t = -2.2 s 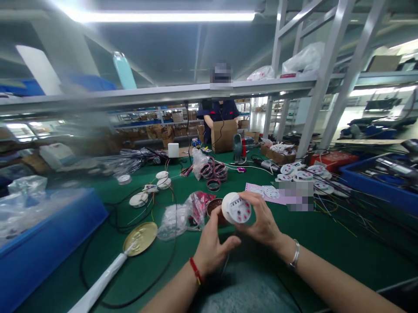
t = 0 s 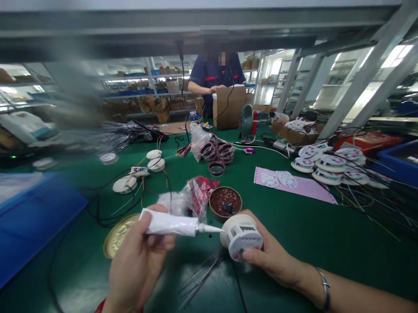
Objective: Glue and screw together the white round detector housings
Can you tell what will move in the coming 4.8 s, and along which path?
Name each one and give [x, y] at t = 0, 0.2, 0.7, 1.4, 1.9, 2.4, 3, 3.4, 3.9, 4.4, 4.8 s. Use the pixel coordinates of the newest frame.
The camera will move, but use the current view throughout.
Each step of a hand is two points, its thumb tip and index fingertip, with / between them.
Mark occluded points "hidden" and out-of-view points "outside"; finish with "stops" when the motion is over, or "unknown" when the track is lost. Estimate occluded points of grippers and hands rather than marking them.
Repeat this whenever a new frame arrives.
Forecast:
white round housing with wires: [241, 237] [240, 237] [239, 238] [239, 239] [242, 252] [271, 230] [294, 237] [295, 244] [284, 249] [280, 249] [280, 248]
white glue tube: [173, 224] [175, 228] [179, 228] [166, 204] [59, 282] [95, 276] [85, 290] stops
left hand: [149, 214]/[160, 210] [156, 217]/[165, 215] [162, 218]/[172, 218] [157, 215]/[161, 214] [99, 267]/[97, 255] [115, 261]/[108, 245] [227, 204]/[228, 203] [223, 203]/[227, 202] [223, 206]/[224, 206] stops
right hand: [245, 256]/[234, 225] [242, 255]/[233, 227] [241, 257]/[231, 228] [242, 258]/[232, 225] [255, 271]/[230, 244] [289, 239]/[253, 230] [327, 250]/[278, 230] [327, 256]/[276, 237] [313, 258]/[268, 242] [307, 257]/[263, 245] [306, 257]/[262, 244]

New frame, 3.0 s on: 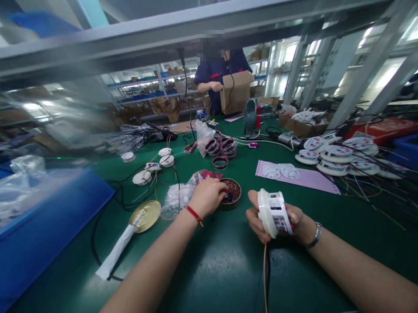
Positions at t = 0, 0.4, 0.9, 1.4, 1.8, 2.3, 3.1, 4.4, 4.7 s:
white round housing with wires: [274, 214] [274, 219] [267, 224] [264, 224] [264, 224] [262, 225] stops
right hand: [297, 222]/[262, 210] [295, 226]/[261, 215] [286, 229]/[255, 220] [282, 229]/[251, 223] [282, 229]/[251, 222] [279, 230]/[248, 224] [277, 230]/[248, 223] stops

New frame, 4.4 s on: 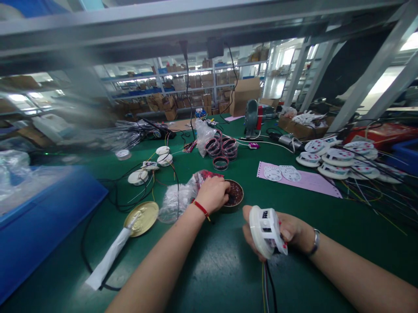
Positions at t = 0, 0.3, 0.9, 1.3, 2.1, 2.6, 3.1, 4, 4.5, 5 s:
white round housing with wires: [267, 231] [267, 232] [264, 228] [244, 216] [256, 235] [258, 230] [265, 229] hidden [414, 101] [284, 152]
left hand: [226, 195]/[227, 194] [234, 197]/[234, 194] [228, 191]/[233, 192] [220, 194]/[225, 191] [232, 222]/[232, 220] [223, 225]/[236, 213] [221, 232]/[247, 226] [232, 235]/[248, 225] [238, 234]/[251, 232] [237, 234]/[252, 231]
right hand: [286, 239]/[254, 230] [286, 238]/[254, 228] [284, 237]/[249, 227] [248, 230]/[237, 204] [251, 239]/[252, 225] [252, 231]/[253, 220] [256, 232]/[264, 221] unknown

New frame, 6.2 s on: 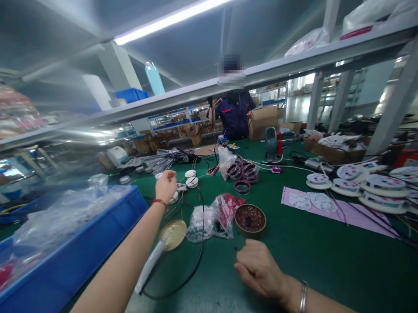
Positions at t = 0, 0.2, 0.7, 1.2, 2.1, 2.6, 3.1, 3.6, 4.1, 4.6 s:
white round housing with wires: [191, 174] [191, 172] [194, 169] [173, 157] [278, 197] [358, 228] [279, 256] [258, 231] [255, 239] [255, 236]
left hand: [175, 178]/[177, 175] [195, 172]/[195, 173] [187, 155]/[185, 160] [148, 125]/[155, 130] unknown
right hand: [236, 264]/[246, 277] [237, 262]/[247, 275] [243, 267]/[250, 271] [226, 244]/[221, 219] unknown

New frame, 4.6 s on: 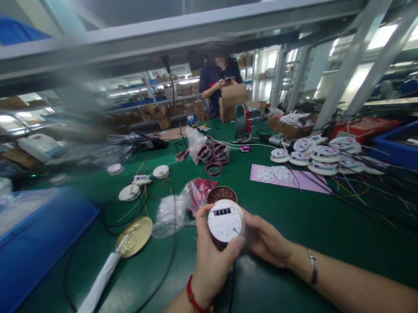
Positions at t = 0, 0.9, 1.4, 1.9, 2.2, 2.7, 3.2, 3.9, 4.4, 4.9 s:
white round housing with wires: [226, 221] [239, 223] [236, 216] [234, 218] [234, 220] [234, 221] [234, 222] [240, 219] [227, 231] [217, 240]
round printed dial faceplate: hidden hidden hidden hidden hidden hidden hidden hidden [273, 176] [268, 156]
left hand: [239, 234]/[215, 208] [165, 223]/[162, 228] [163, 218]/[162, 223] [222, 235]/[226, 234] [221, 244]/[225, 243] [222, 245]/[227, 241] [224, 243]/[229, 241] [225, 232]/[236, 226] [270, 182]/[274, 173] [262, 157]/[261, 158]
right hand: [243, 218]/[225, 210] [265, 223]/[227, 224] [253, 225]/[225, 216] [242, 243]/[232, 209] [241, 245]/[234, 212] [240, 249]/[233, 211] [240, 247]/[233, 212] [241, 236]/[231, 210] unknown

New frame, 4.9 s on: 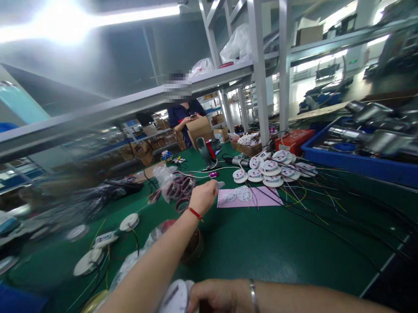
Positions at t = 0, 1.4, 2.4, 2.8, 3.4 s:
white round housing with wires: [178, 298] [184, 282] [176, 294] [178, 297] [172, 309]
round printed dial faceplate: [220, 185] [181, 269] [176, 307] [179, 305] outside
left hand: [215, 188]/[216, 188] [173, 299]/[181, 283] [168, 290]/[171, 284] [172, 290]/[190, 291] [168, 299]/[168, 305]
right hand: [184, 308]/outside [186, 286]/[176, 280] [172, 296]/[180, 290] [174, 284]/[176, 289] outside/[174, 297]

